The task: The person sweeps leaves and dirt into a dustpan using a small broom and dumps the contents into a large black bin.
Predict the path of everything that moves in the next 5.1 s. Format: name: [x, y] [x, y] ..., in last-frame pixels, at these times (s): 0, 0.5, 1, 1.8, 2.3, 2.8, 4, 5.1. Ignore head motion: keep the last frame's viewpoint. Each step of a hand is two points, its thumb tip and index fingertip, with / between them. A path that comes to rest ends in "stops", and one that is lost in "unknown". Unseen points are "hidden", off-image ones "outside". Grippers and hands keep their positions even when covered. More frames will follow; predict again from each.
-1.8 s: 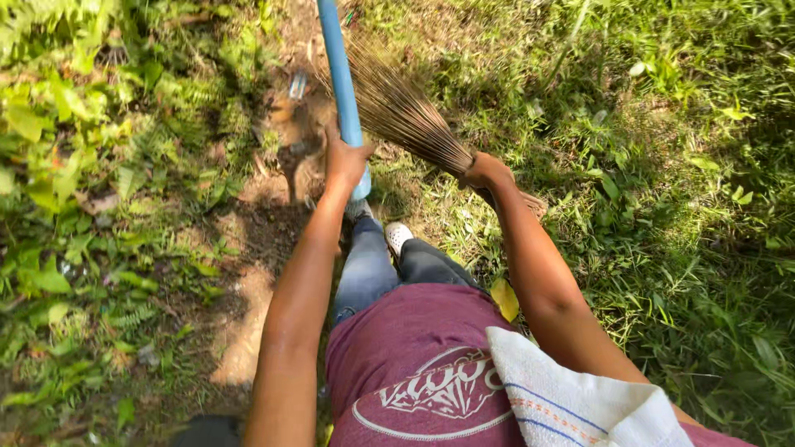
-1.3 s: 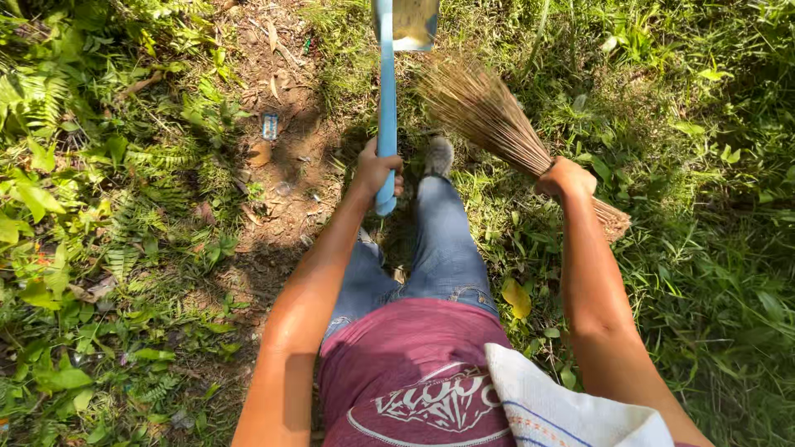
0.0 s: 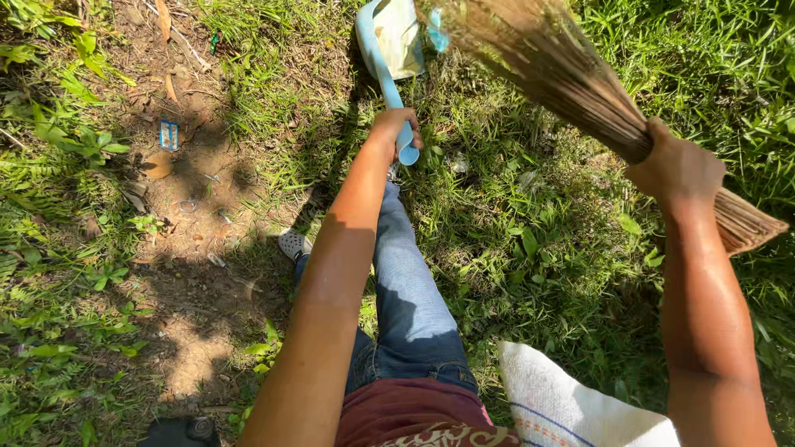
blue long-handled dustpan: [389, 65] [390, 63] [399, 49] [387, 46] [389, 46] [392, 44] [381, 43] [355, 85]
brown stick broom: [594, 102] [499, 119] [540, 54] [499, 63] [556, 25] [594, 55] [531, 66] [439, 110]
left hand: [415, 116]/[412, 119] [423, 104]/[420, 107] [421, 68]/[420, 69] [409, 71]/[407, 72] [411, 72]/[407, 72] [415, 62]/[416, 66] [405, 63]/[402, 62] [413, 138]/[414, 144]
right hand: [638, 167]/[645, 134] [542, 166]/[547, 145] [557, 77]/[570, 71] [544, 108]/[545, 74] [584, 50]/[594, 28] [666, 111]/[658, 67] [596, 101]/[579, 59] [476, 168]/[479, 114]

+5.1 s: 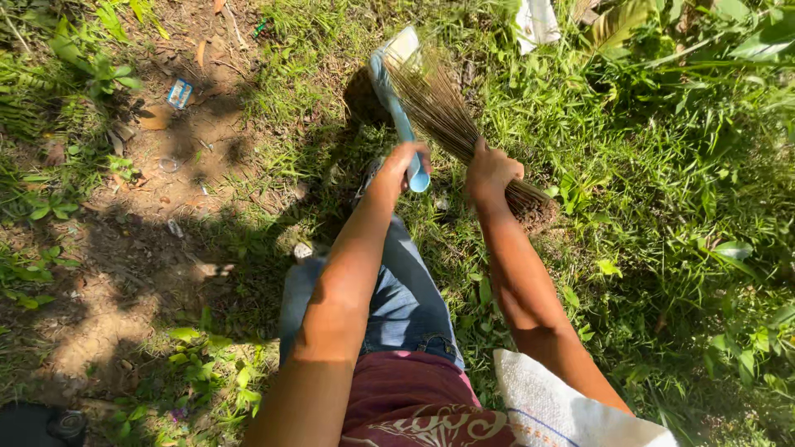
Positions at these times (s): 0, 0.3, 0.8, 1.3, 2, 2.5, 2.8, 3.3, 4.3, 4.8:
blue long-handled dustpan: [393, 89] [328, 105] [30, 277] outside outside outside outside outside outside outside
brown stick broom: [457, 129] [406, 135] [102, 242] outside outside outside outside outside outside outside
left hand: [426, 149]/[426, 154] [375, 147]/[378, 154] [118, 258]/[125, 260] outside outside outside outside outside outside outside
right hand: [475, 185]/[487, 142] [428, 164]/[425, 128] [169, 248]/[111, 219] outside outside outside outside outside outside outside

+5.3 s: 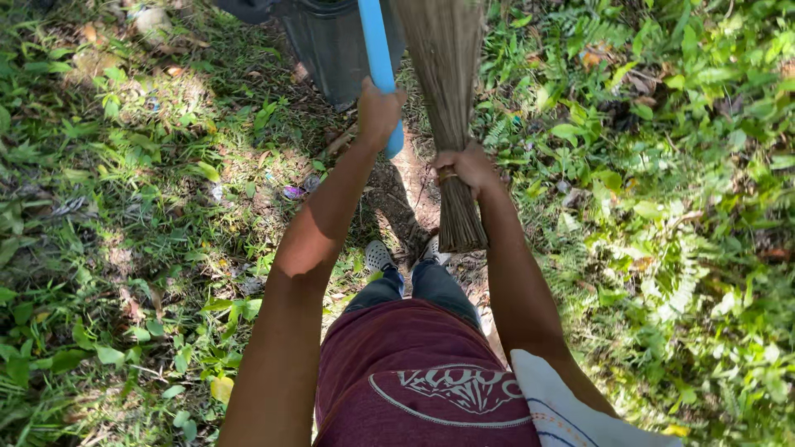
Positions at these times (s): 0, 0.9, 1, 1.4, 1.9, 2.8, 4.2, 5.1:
blue long-handled dustpan: [375, 42] [492, 181] [491, 205] [490, 225] [508, 166] [516, 142] [524, 136] [515, 140]
brown stick broom: [450, 102] [506, 270] [503, 298] [537, 354] [609, 301] [588, 238] [642, 244] [599, 232]
left hand: [400, 94]/[384, 86] [487, 218]/[481, 201] [484, 246]/[477, 235] [471, 281]/[466, 281] [495, 211]/[492, 212] [523, 168]/[519, 170] [528, 177]/[525, 178] [512, 175]/[509, 178]
right hand: [434, 158]/[435, 161] [472, 316]/[480, 313] [468, 343]/[480, 336] [492, 404]/[509, 407] [597, 320]/[618, 322] [585, 250]/[602, 230] [660, 282]/[674, 265] [601, 250]/[617, 245]

